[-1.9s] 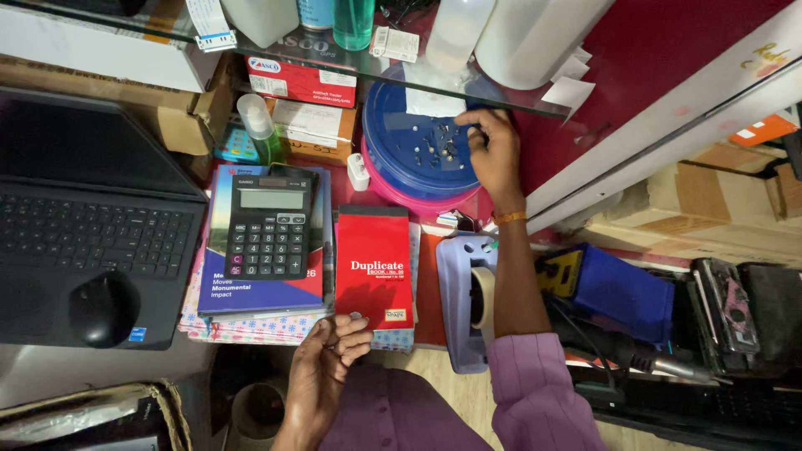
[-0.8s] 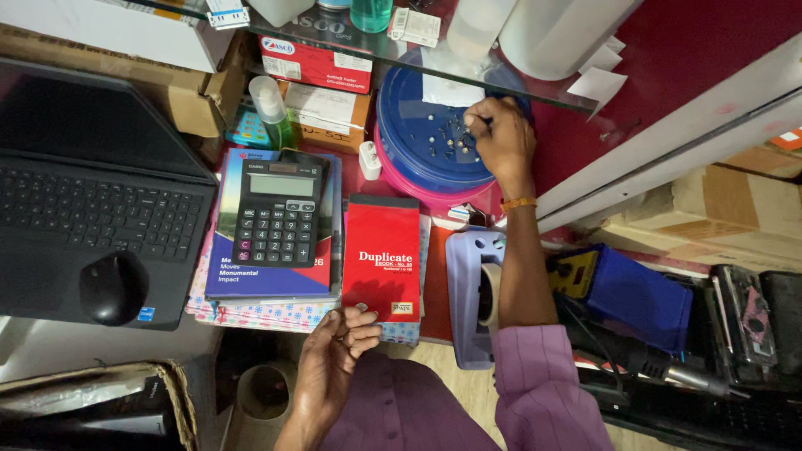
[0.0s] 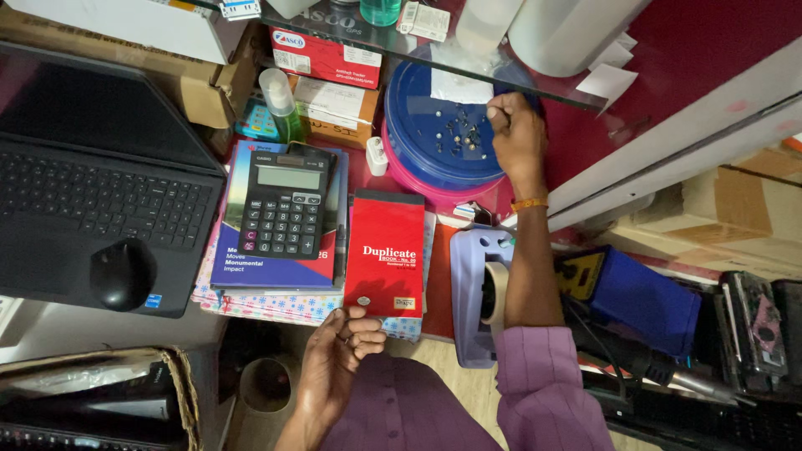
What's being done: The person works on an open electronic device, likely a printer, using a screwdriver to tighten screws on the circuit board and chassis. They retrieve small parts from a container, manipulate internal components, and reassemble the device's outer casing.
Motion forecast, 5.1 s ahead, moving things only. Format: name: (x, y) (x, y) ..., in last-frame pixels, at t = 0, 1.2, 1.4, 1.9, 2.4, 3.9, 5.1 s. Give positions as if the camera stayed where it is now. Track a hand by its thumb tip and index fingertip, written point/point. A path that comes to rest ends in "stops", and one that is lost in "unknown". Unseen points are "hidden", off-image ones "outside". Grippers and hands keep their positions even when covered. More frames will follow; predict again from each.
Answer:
small screw: (489, 116) (463, 144) (418, 248) outside outside outside outside
left hand: (337, 310)/(363, 312) (330, 401)/(355, 394) (335, 433)/(356, 421) outside outside outside outside
right hand: (491, 109)/(494, 106) (468, 142)/(469, 135) (363, 313)/(359, 307) outside outside outside outside

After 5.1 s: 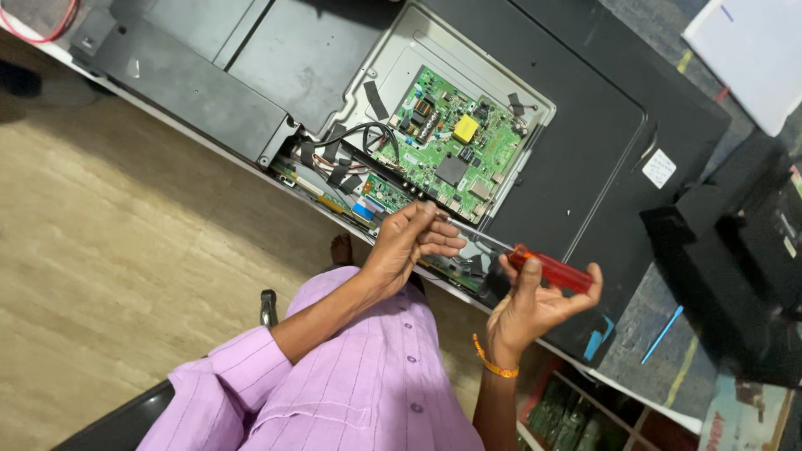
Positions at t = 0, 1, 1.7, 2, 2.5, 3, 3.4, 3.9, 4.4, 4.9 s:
red-handled screwdriver: (526, 259) (511, 278) (496, 263) (488, 260) (474, 248) (456, 231) (396, 171) (370, 156) (331, 124) (319, 106)
small screw: (434, 212) hidden (422, 221) (417, 220) hidden hidden hidden hidden hidden hidden
left hand: (425, 204)/(442, 219) (395, 255)/(410, 222) (394, 249)/(408, 219) (392, 245)/(403, 216) (390, 240)/(403, 212) (392, 241)/(404, 213) (358, 213)/(369, 187) (341, 199)/(352, 171) (324, 186)/(334, 156) (311, 175)/(321, 145)
right hand: (536, 260)/(592, 264) (505, 274)/(578, 288) (487, 264)/(556, 275) (481, 261)/(549, 272) (464, 251)/(528, 250) (444, 237)/(496, 220) (378, 179)/(420, 145) (364, 165)/(391, 122) (317, 132)/(355, 80) (300, 107)/(337, 53)

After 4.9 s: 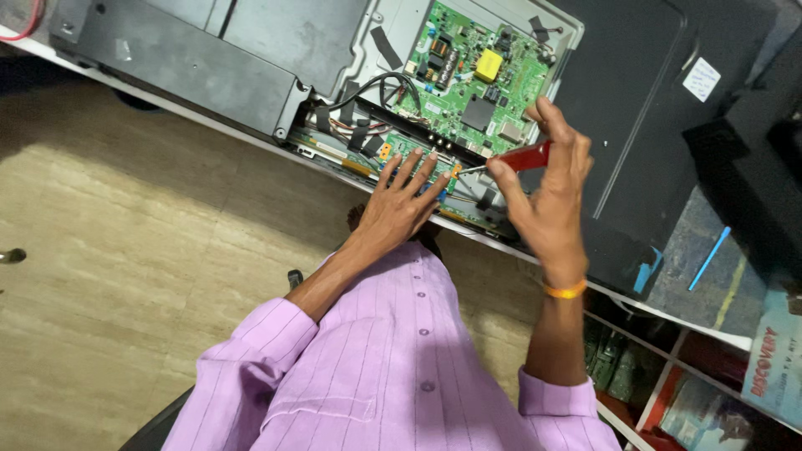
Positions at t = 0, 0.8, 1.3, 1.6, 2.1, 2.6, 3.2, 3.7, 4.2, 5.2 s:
red-handled screwdriver: (514, 160) (490, 157) (479, 160) (489, 158) (488, 157) (485, 156) (487, 158) (487, 159) (485, 161) (479, 160)
left hand: (437, 201)/(448, 171) (430, 217)/(432, 164) (428, 217)/(428, 163) (427, 215)/(429, 164) (427, 213)/(429, 165) (425, 211)/(428, 165) stops
right hand: (487, 161)/(533, 103) (472, 158)/(509, 100) (458, 158)/(495, 107) (471, 154)/(508, 100) (469, 160)/(505, 96) (462, 155)/(499, 98) (463, 159)/(514, 98) (464, 158)/(509, 104) (459, 158)/(497, 105) (454, 159)/(496, 107)

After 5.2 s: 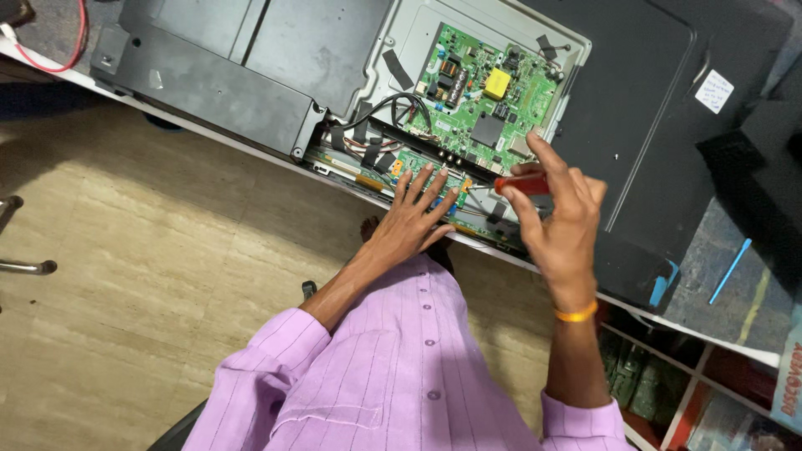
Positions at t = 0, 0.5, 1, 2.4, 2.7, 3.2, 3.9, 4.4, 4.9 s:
red-handled screwdriver: (516, 185) (518, 184) (592, 222) (771, 268) (780, 270) hidden hidden (764, 293) (764, 293)
left hand: (452, 229)/(456, 189) (456, 235)/(459, 190) (441, 248)/(441, 214) (504, 258)/(506, 241) (535, 258)/(534, 243) (584, 287)/(577, 271) (455, 234)/(453, 240) (466, 218)/(465, 221) (463, 215)/(448, 226)
right hand: (493, 185)/(533, 139) (495, 180)/(539, 145) (611, 215)/(686, 213) (770, 256)/(783, 253) (785, 246)/outside outside/(792, 233) outside/(780, 216) (699, 226)/(706, 219) (569, 247)/(573, 237)

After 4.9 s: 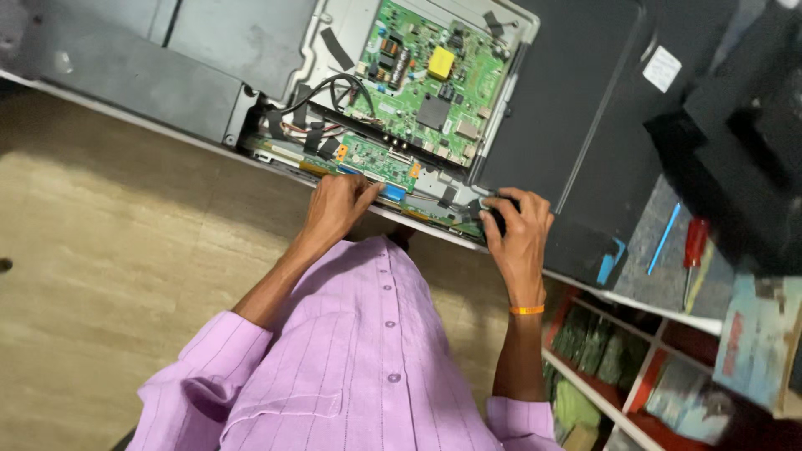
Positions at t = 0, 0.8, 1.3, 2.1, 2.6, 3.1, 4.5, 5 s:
thin black wire: (435, 198) (435, 198) (435, 198) (435, 198) (435, 198) (435, 198) (418, 198) (418, 204)
left hand: (380, 186)/(368, 198) (452, 214)/(455, 203) (449, 211)/(451, 203) (441, 219)/(453, 208) (449, 214)/(459, 206) (345, 196)/(362, 178) (320, 172)/(318, 164) (318, 169)/(313, 160)
right hand: (486, 215)/(489, 204) (470, 217)/(478, 210) (464, 218)/(472, 208) (461, 222)/(466, 211) (461, 215)/(464, 207) (444, 228)/(449, 214) (382, 204)/(387, 203) (398, 199)/(404, 201)

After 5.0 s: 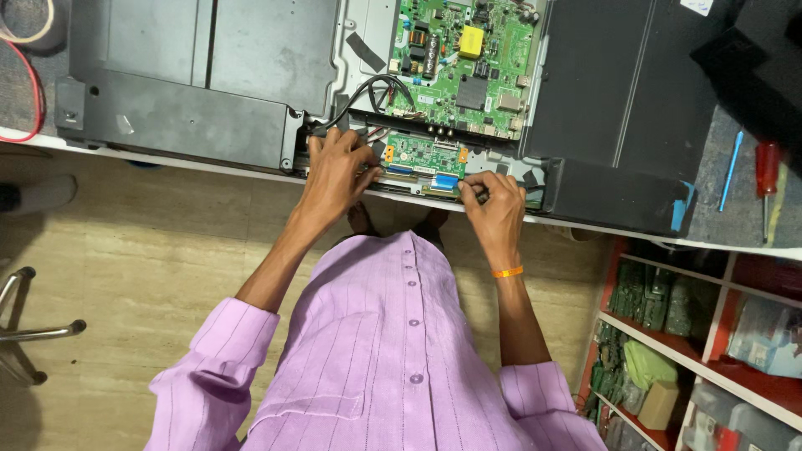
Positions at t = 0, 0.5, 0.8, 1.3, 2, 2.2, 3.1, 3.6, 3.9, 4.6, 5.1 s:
thin black wire: (480, 185) (478, 185) (483, 181) (476, 191) (471, 191) (470, 189) (485, 206) stops
left hand: (379, 172)/(373, 164) (385, 168)/(372, 160) (384, 168)/(371, 161) (381, 170)/(368, 165) (374, 169)/(360, 163) (373, 168)/(360, 164) (494, 190)/(508, 166) (493, 190)/(510, 166) (490, 206)/(505, 200) (487, 206)/(500, 199) (489, 200)/(494, 194)
right hand: (461, 185)/(467, 186) (451, 201)/(468, 190) (461, 218)/(467, 208) (467, 222)/(479, 200) (477, 211)/(479, 196) (477, 209)/(480, 196) (470, 226)/(473, 216) (471, 222)/(479, 208) stops

